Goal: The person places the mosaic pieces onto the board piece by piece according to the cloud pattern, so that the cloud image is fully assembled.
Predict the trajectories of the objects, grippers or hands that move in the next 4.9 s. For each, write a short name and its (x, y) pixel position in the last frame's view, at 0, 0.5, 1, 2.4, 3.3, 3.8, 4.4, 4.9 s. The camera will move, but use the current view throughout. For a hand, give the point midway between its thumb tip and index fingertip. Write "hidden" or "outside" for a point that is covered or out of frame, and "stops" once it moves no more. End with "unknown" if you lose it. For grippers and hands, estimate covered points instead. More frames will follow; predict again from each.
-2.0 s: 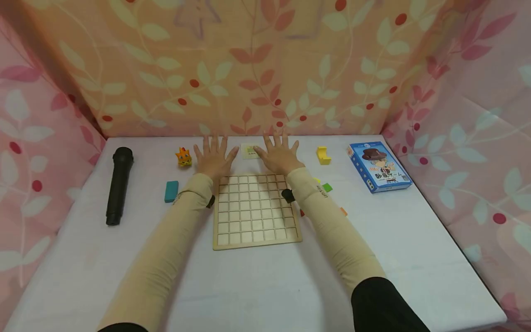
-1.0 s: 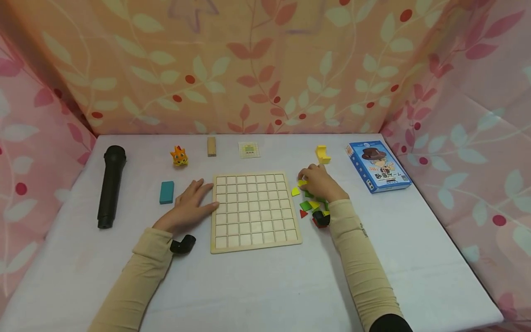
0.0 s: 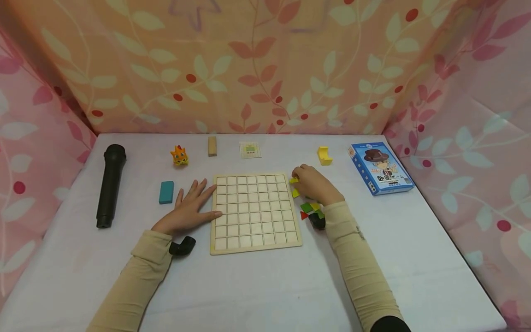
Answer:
yellow quarter-circle mosaic piece: (294, 181) (251, 185) (241, 187) stops
orange square mosaic piece: (342, 215) (342, 215) (342, 215) (342, 215) (342, 215) (342, 215) (340, 208) (339, 201)
right hand: (291, 182) (248, 187) (239, 190) (303, 189) (332, 210) (335, 200) (341, 212) (338, 202)

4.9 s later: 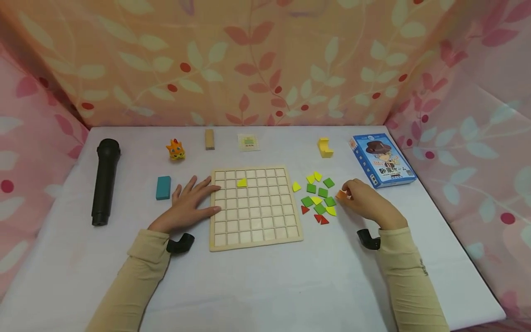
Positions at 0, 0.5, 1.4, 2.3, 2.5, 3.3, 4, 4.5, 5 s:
orange square mosaic piece: (341, 196) (283, 182) (251, 182) stops
yellow quarter-circle mosaic piece: (318, 176) (318, 176) (318, 176) (318, 176) (318, 176) (318, 176) (319, 178) (303, 169) (266, 175)
right hand: (340, 197) (284, 185) (251, 184) (259, 179) (281, 172) (319, 180) (321, 179) (303, 170) (269, 174)

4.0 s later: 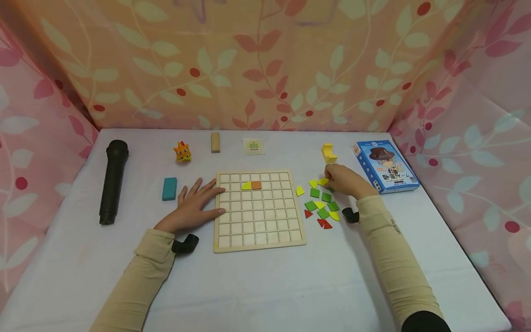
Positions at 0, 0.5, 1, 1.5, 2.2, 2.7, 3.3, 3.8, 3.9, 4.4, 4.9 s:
yellow quarter-circle mosaic piece: (323, 182) (307, 173) (271, 178) (266, 184) stops
yellow quarter-circle mosaic piece: (314, 184) (314, 184) (314, 184) (314, 184) (314, 184) (314, 184) (314, 184) (308, 182) (308, 182) (293, 180) (278, 190)
right hand: (325, 183) (307, 174) (274, 177) (266, 184) (264, 185) (270, 183) (311, 180) (307, 184) (306, 184) (291, 183) (275, 193)

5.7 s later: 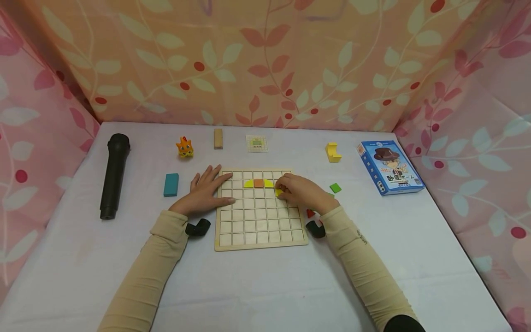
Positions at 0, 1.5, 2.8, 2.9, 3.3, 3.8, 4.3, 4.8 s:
yellow quarter-circle mosaic piece: hidden (302, 187) (282, 201) stops
right hand: (276, 194) (299, 190) (282, 201) (282, 201) (280, 202) (295, 195) (327, 206) (322, 205)

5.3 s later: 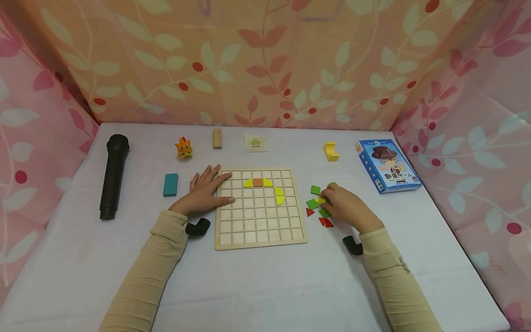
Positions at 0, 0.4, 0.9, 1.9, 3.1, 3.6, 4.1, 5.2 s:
yellow quarter-circle mosaic piece: (321, 201) (315, 193) (265, 185) (237, 193) stops
yellow quarter-circle mosaic piece: (335, 214) (335, 214) (335, 214) (335, 214) (335, 214) (335, 214) (335, 213) (284, 200)
right hand: (320, 205) (314, 198) (263, 190) (235, 195) (282, 198) (331, 211) (335, 216) (283, 204)

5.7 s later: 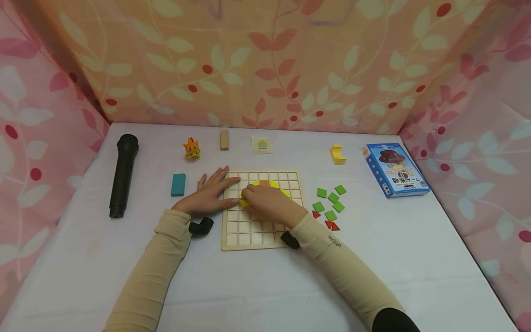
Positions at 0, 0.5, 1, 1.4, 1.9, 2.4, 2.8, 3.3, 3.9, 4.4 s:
green square mosaic piece: (322, 193) (322, 193) (322, 193) (322, 193) (322, 193) (322, 193) (322, 192) (321, 189) (273, 189) (260, 192)
right hand: (244, 206) (243, 204) (242, 205) (242, 205) (271, 192) (329, 191) (323, 194) (319, 191) (270, 192) (258, 194)

